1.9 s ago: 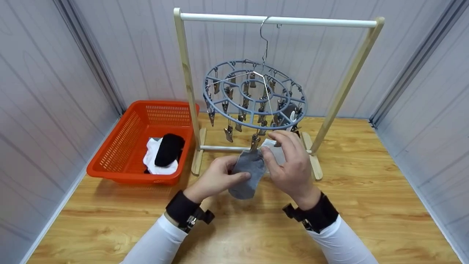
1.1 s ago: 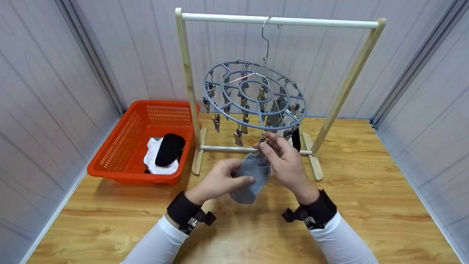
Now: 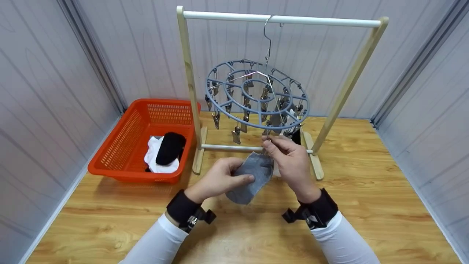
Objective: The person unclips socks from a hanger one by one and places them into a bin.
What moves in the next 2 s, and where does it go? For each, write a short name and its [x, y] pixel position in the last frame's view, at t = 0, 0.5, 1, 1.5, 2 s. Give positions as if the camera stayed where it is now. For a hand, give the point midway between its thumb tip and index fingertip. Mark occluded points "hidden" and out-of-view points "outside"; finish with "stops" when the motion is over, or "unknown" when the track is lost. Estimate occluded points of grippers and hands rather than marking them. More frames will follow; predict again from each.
light gray sock: [251, 178] [250, 177] [245, 179] [231, 166] [204, 149]
left hand: [250, 175] [249, 175] [248, 173] [233, 159] [205, 139]
right hand: [261, 139] [263, 140] [263, 138] [273, 136] [288, 129]

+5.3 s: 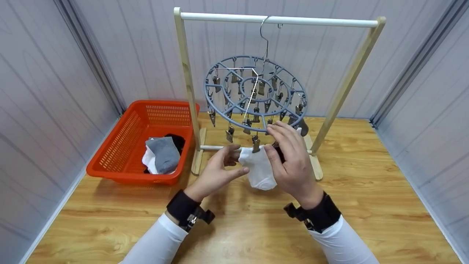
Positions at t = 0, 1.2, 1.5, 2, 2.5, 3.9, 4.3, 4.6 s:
white sock: [259, 168] [245, 174] [245, 176] [247, 177] [248, 178] [249, 178] [247, 178] [245, 176]
left hand: [243, 156] [242, 158] [243, 159] [245, 161] [247, 164] [248, 166] [247, 164] [244, 162]
right hand: [265, 135] [259, 144] [257, 141] [254, 141] [255, 142] [258, 142] [260, 140] [262, 139]

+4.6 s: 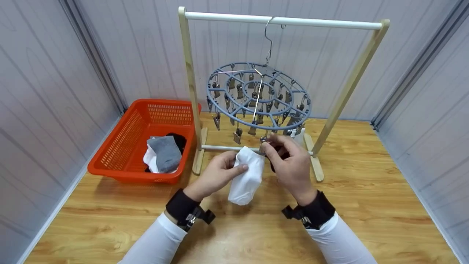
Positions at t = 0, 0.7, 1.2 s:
white sock: [246, 177] [226, 169] [210, 165]
left hand: [245, 163] [226, 154] [210, 149]
right hand: [264, 140] [283, 129] [276, 130]

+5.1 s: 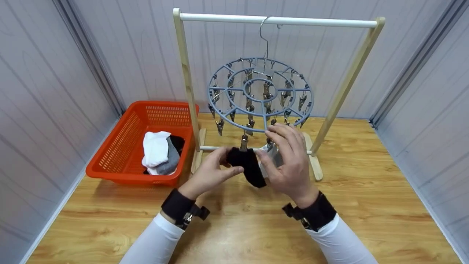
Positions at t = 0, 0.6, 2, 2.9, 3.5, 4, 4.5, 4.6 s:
black sock: [248, 166] [251, 173] [249, 173] [246, 173] [242, 174] [228, 168] [212, 156] [210, 152]
left hand: [239, 158] [242, 162] [241, 168] [241, 168] [238, 169] [224, 159] [207, 145] [204, 141]
right hand: [260, 140] [255, 146] [254, 142] [256, 143] [260, 138] [280, 131] [281, 127] [281, 127]

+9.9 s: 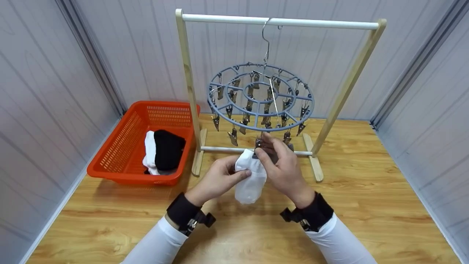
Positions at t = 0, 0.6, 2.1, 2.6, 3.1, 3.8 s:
white sock: [251, 177] [250, 176] [250, 177] [245, 179] [239, 176] [211, 157]
left hand: [250, 167] [249, 166] [248, 170] [245, 170] [240, 165] [208, 145]
right hand: [258, 140] [257, 141] [260, 142] [261, 141] [262, 141] [288, 128]

